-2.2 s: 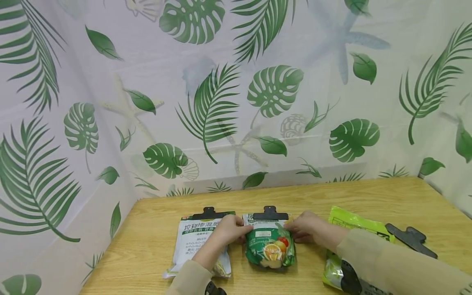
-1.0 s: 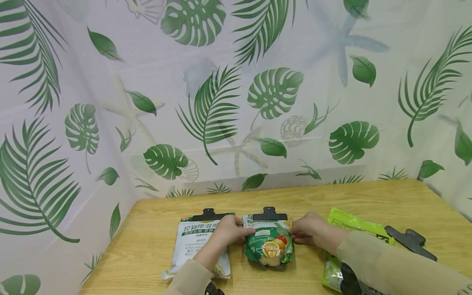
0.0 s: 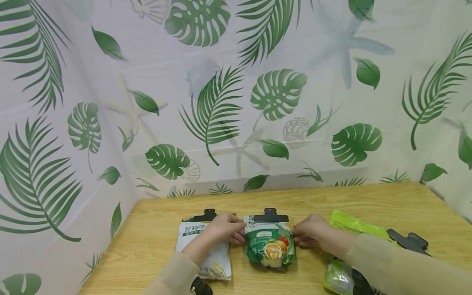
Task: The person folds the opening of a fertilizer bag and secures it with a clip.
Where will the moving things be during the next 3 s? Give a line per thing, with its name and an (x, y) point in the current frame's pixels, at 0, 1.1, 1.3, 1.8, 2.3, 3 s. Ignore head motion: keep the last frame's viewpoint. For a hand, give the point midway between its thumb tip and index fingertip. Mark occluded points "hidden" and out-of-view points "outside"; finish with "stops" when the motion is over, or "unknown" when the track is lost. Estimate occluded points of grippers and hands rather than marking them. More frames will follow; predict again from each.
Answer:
left hand: (253, 218) (260, 212) (264, 212) (273, 214) (281, 214) (292, 216)
right hand: (296, 224) (308, 224) (311, 224) (320, 223) (327, 226) (341, 230)

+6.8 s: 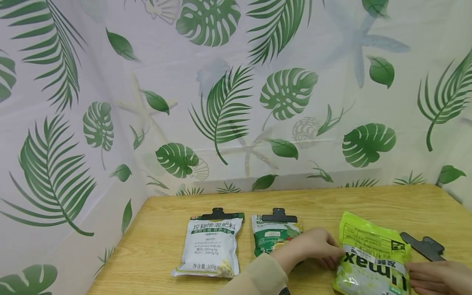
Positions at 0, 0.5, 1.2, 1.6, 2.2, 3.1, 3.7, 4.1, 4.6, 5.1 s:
lime green Umax fertilizer bag: (372, 258) (373, 258) (373, 258) (372, 257) (371, 253) (368, 244) (367, 241) (367, 239) (367, 237) (365, 233)
left hand: (341, 247) (342, 247) (344, 247) (342, 247) (342, 246) (339, 237) (338, 233) (338, 231) (339, 228) (338, 225)

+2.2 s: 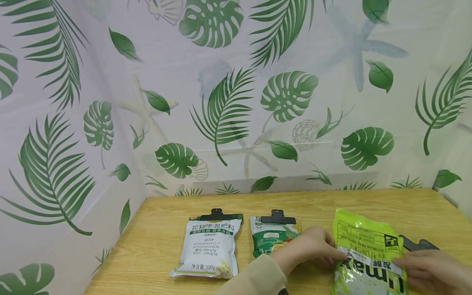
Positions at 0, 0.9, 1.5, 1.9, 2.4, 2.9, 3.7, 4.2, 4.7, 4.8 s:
lime green Umax fertilizer bag: (369, 255) (366, 246) (365, 243) (365, 241) (365, 239) stops
left hand: (340, 248) (338, 239) (337, 235) (337, 233) (337, 230) (336, 227) (336, 227) (337, 228) (339, 221) (339, 220)
right hand: (389, 251) (387, 238) (381, 231) (383, 227) (384, 224) unknown

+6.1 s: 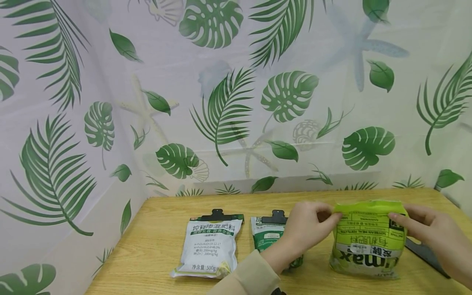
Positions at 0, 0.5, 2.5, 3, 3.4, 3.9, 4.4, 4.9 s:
left hand: (339, 211) (339, 209) (335, 211) (338, 201) (338, 198) (338, 201) (348, 207) (347, 209)
right hand: (392, 201) (392, 199) (384, 206) (383, 206) (382, 197) (382, 203) (377, 205) (376, 206)

